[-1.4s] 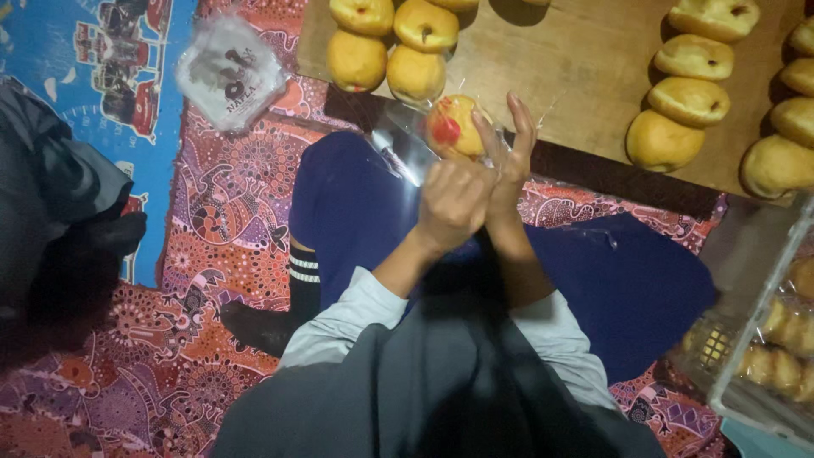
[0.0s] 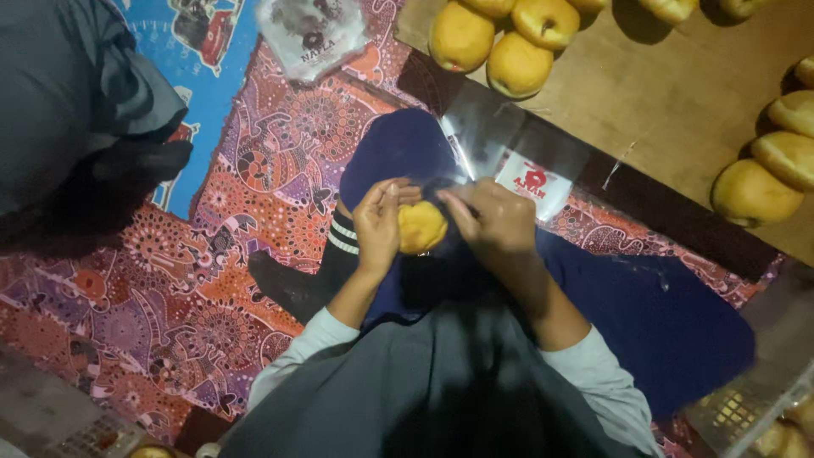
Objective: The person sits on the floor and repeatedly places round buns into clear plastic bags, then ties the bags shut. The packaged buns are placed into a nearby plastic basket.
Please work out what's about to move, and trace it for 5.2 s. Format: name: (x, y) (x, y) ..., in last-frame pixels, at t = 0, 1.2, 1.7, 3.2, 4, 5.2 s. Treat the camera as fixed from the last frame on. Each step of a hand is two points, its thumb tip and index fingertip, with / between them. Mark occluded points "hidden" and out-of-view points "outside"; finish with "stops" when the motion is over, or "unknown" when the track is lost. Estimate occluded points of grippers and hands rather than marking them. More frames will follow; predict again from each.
round bun in clear bag: (420, 226) (416, 208) (392, 170) (595, 205) stops
round yellow bun: hidden hidden hidden outside outside (540, 63)
clear plastic bag with red logo: hidden hidden hidden (526, 197) (501, 180) (427, 57)
left hand: (393, 185)/(406, 182) (356, 179)/(403, 181) (374, 191)/(370, 203) (526, 191)/(542, 172) (497, 181)/(503, 170) (415, 38)/(419, 27)
right hand: (441, 196)/(447, 193) (455, 186)/(433, 170) (445, 175)/(446, 184) (534, 192)/(545, 178) (496, 177)/(499, 146) (539, 87)/(579, 54)

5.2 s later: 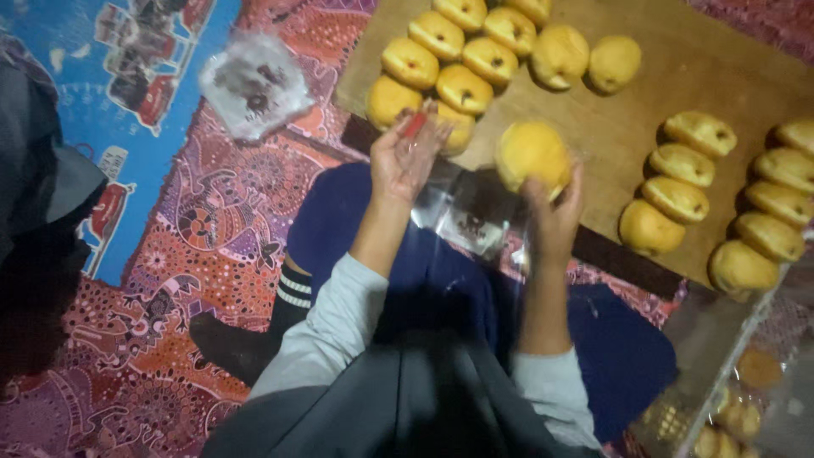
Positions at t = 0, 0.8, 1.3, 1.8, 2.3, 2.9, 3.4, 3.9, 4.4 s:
round yellow bun: (533, 156) (503, 204) (508, 279) (589, 264) (609, 248) (521, 231) (513, 246) (468, 253) (482, 210)
clear plastic bag with red logo: (417, 137) (477, 193) (494, 270) (574, 256) (598, 245) (514, 226) (506, 242) (462, 255) (475, 209)
left hand: (405, 121)/(409, 112) (492, 244)/(494, 228) (479, 257)/(484, 256) (557, 226)/(562, 233) (587, 213)/(591, 221) (494, 209)/(500, 206) (496, 236)/(503, 229) (459, 229)/(442, 213) (437, 232)/(435, 241)
right hand: (530, 174)/(559, 142) (493, 228)/(515, 186) (510, 282)/(503, 262) (702, 249)/(676, 248) (694, 237)/(675, 248) (563, 255)/(567, 242) (531, 224)/(535, 207) (465, 257)/(454, 235) (519, 226)/(513, 231)

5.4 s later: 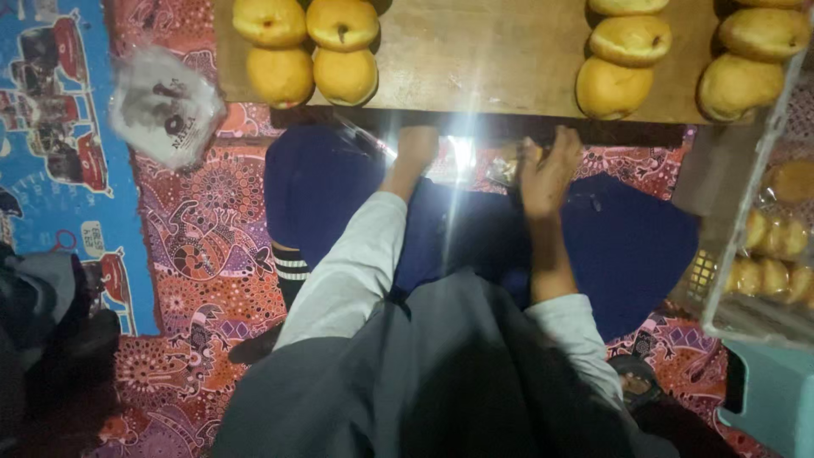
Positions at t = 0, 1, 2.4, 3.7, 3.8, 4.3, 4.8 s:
round yellow bun: outside outside outside (344, 276) (321, 291) (332, 298) (344, 260)
clear plastic bag with red logo: (448, 158) (496, 203) outside (348, 263) (328, 280) (339, 285) (346, 254)
left hand: (436, 138)/(430, 138) (462, 182)/(458, 164) outside (321, 234)/(330, 230) (310, 239)/(323, 239) (312, 266)/(323, 258) (286, 227)/(331, 228)
right hand: (527, 142)/(554, 129) (530, 223)/(546, 202) (394, 16)/outside (370, 267)/(370, 255) (350, 273)/(348, 269) (387, 221)/(390, 196) (371, 240)/(360, 230)

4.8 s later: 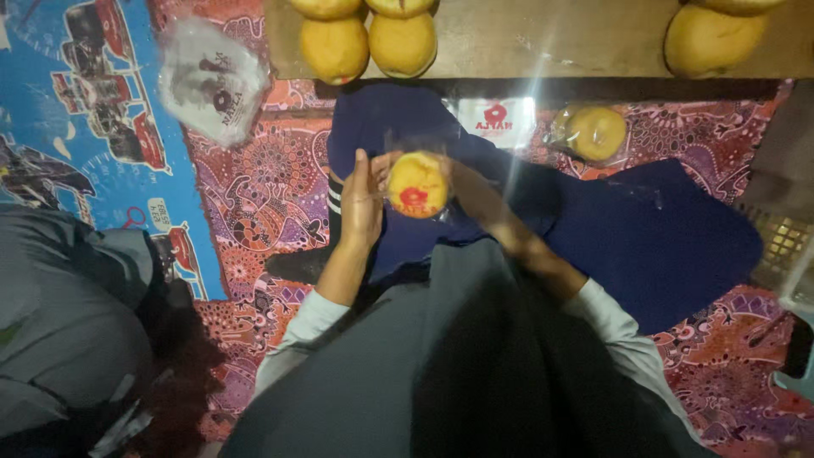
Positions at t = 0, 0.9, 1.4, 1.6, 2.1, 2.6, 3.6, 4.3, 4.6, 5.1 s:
round bun in clear bag: hidden hidden hidden hidden (649, 166) outside (756, 170) (724, 156) hidden hidden
round yellow bun: (595, 132) (595, 132) (637, 151) (656, 160) (706, 183) outside outside (776, 180) hidden hidden
round yellow bun: (417, 184) (465, 160) (592, 134) (594, 124) (723, 201) outside outside (810, 205) (701, 201) (654, 214)
clear plastic bag with red logo: (591, 132) (591, 132) (633, 151) (651, 160) (701, 182) outside outside (772, 180) hidden hidden
clear plastic bag with red logo: (417, 182) (458, 162) (580, 136) (577, 125) (697, 196) outside outside (786, 195) (672, 192) (631, 211)
white plastic basket: (789, 204) (789, 204) (789, 204) (789, 204) (789, 204) (789, 204) (789, 204) (789, 204) (789, 204) outside
left hand: (364, 149)/(404, 152) (428, 168)/(428, 166) (543, 133)/(554, 110) (531, 130)/(541, 107) (620, 162)/(634, 157) (619, 213)/(639, 192) (525, 64)/(522, 58) (568, 51)/(559, 45) (629, 159)/(638, 113) (600, 182)/(629, 156)
right hand: (440, 169)/(427, 161) (479, 164)/(480, 149) (591, 133)/(618, 113) (594, 120)/(595, 110) (684, 210)/(660, 184) outside (777, 231)/(778, 198) (795, 216)/(767, 183) (727, 204)/(705, 173) (803, 247)/outside

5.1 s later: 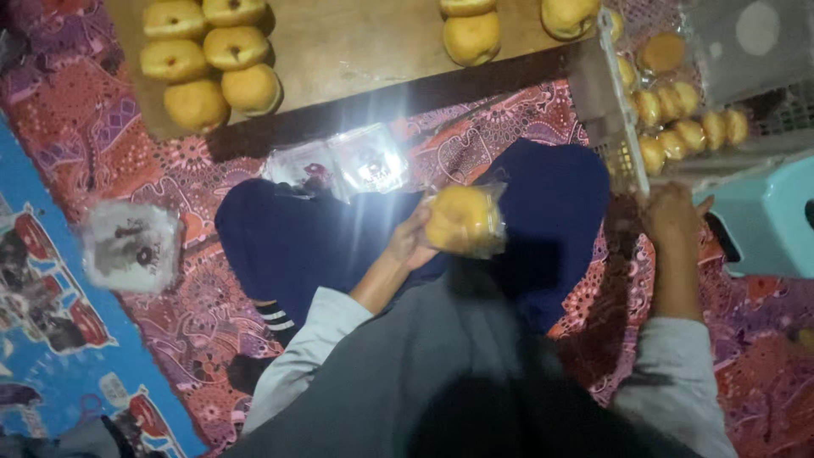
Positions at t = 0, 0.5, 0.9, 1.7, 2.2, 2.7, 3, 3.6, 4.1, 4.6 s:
round yellow bun: (460, 219) (427, 233) (448, 216) (455, 197) (477, 203) (505, 184) (606, 155) hidden hidden hidden
clear plastic bag with red logo: (467, 219) (433, 236) (452, 221) (460, 201) (487, 205) (512, 185) (606, 153) hidden hidden hidden
white plastic basket: (712, 83) (698, 162) (630, 166) stops
round bun in clear bag: (660, 53) (660, 53) (660, 53) (660, 153) (624, 113) hidden hidden hidden hidden hidden
left hand: (426, 209)/(447, 178) (393, 218)/(430, 174) (428, 192)/(473, 127) (433, 181)/(467, 143) (448, 187)/(478, 168) (481, 168)/(497, 126) (596, 135)/(579, 79) (453, 223)/(445, 196) (378, 229)/(373, 208) (299, 190)/(262, 173)
right hand: (631, 183)/(656, 191) (589, 252)/(607, 270) (624, 267)/(623, 294) (652, 152)/(682, 147) (626, 82)/(636, 80) (672, 86)/(661, 70) (643, 145)/(620, 117) (609, 71)/(635, 52) (612, 100)/(627, 85) (447, 130)/(444, 109)

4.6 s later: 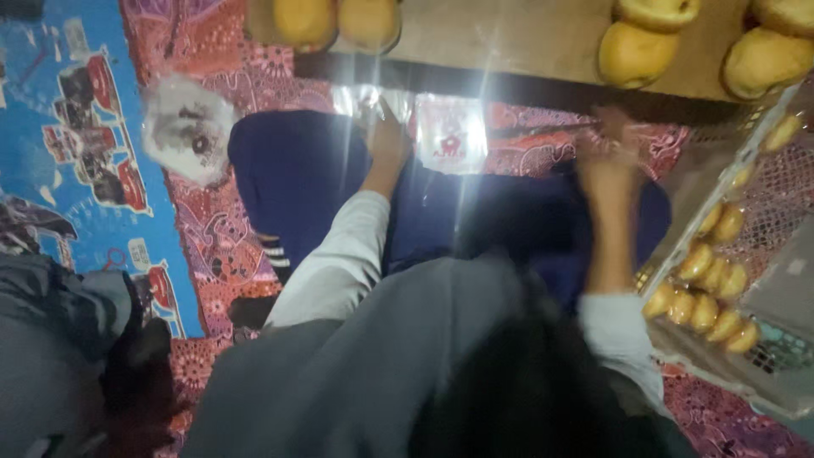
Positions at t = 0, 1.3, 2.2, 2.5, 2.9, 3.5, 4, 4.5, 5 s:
round yellow bun: hidden hidden hidden hidden hidden hidden outside (41, 83) (45, 173)
clear plastic bag with red logo: hidden (475, 126) (303, 102) (290, 103) (347, 84) (252, 109) (242, 91) (260, 75) (269, 144)
left hand: (402, 130)/(376, 98) (454, 109)/(450, 83) (266, 85)/(272, 65) (237, 85)/(262, 60) (302, 59)/(325, 43) (203, 99)/(217, 72) (206, 83)/(217, 62) (232, 88)/(248, 42) (314, 173)/(295, 150)
right hand: (605, 132)/(609, 109) (492, 134)/(496, 109) (423, 96)/(427, 76) (568, 70)/(637, 58) (614, 40)/(647, 21) outside outside (273, 109)/(266, 49) (303, 147)/(296, 125)

